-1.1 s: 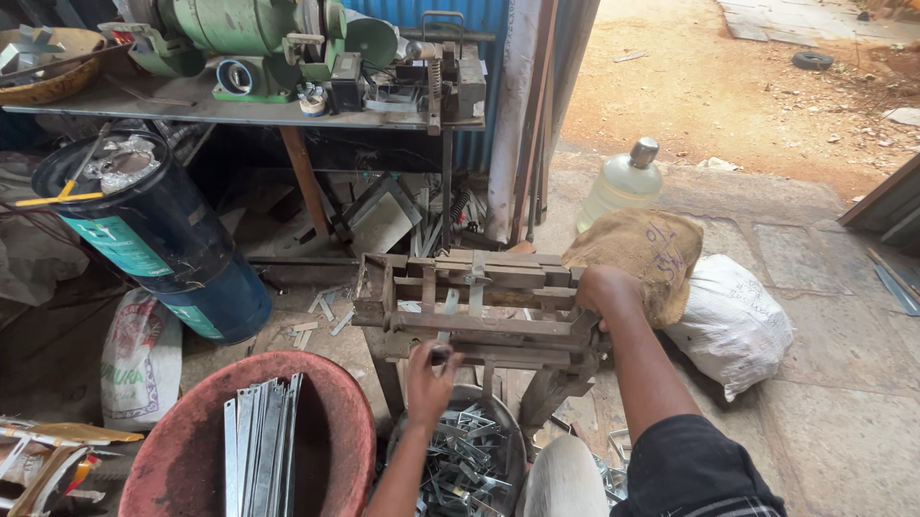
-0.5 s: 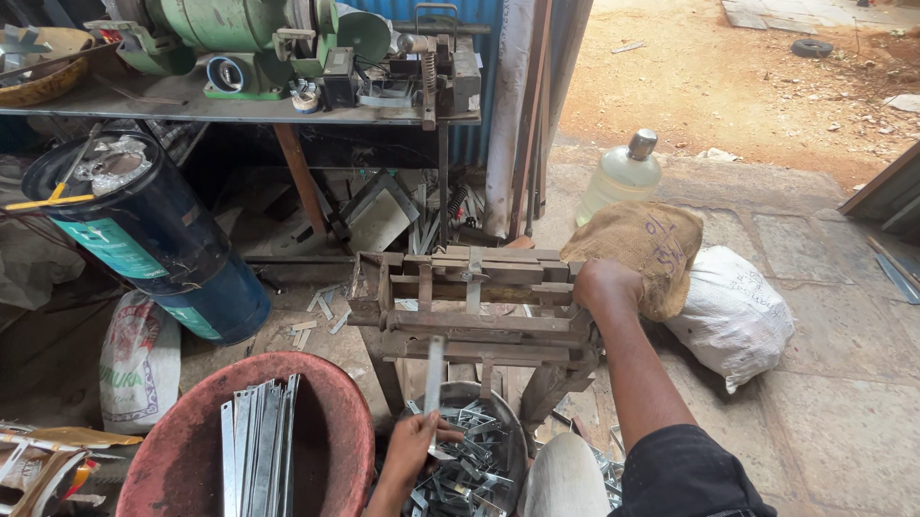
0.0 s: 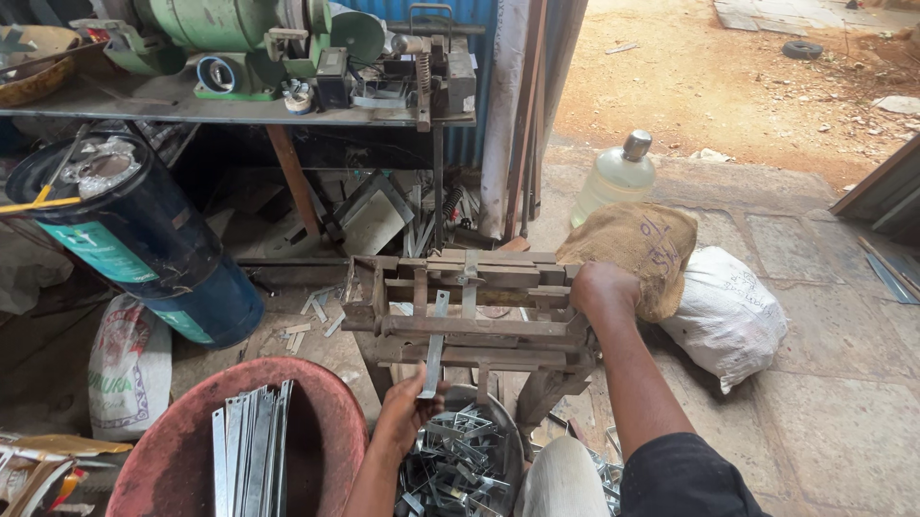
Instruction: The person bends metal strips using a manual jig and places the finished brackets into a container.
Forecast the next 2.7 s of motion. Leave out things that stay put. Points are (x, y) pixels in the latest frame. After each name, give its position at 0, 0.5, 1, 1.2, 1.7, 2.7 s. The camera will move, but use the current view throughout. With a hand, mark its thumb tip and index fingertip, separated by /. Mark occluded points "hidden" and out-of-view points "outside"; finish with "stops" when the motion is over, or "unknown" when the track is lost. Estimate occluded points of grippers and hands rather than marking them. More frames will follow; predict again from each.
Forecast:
flat galvanized metal strip: (436, 345) (437, 326) (434, 339) (434, 346) (439, 339) hidden
metal lever handle of the bending jig: (589, 302) (589, 302) (580, 362) (576, 362) (597, 295) (586, 293)
left hand: (419, 366)/(441, 383) (434, 358)/(442, 367) (418, 355)/(431, 363) (408, 354)/(418, 354) (434, 361)/(433, 372) (486, 501)/(472, 494)
right hand: (586, 295)/(591, 289) (586, 294)/(589, 286) (578, 379)/(591, 376) (575, 384)/(590, 372) (588, 283)/(594, 272) (587, 276)/(591, 273)

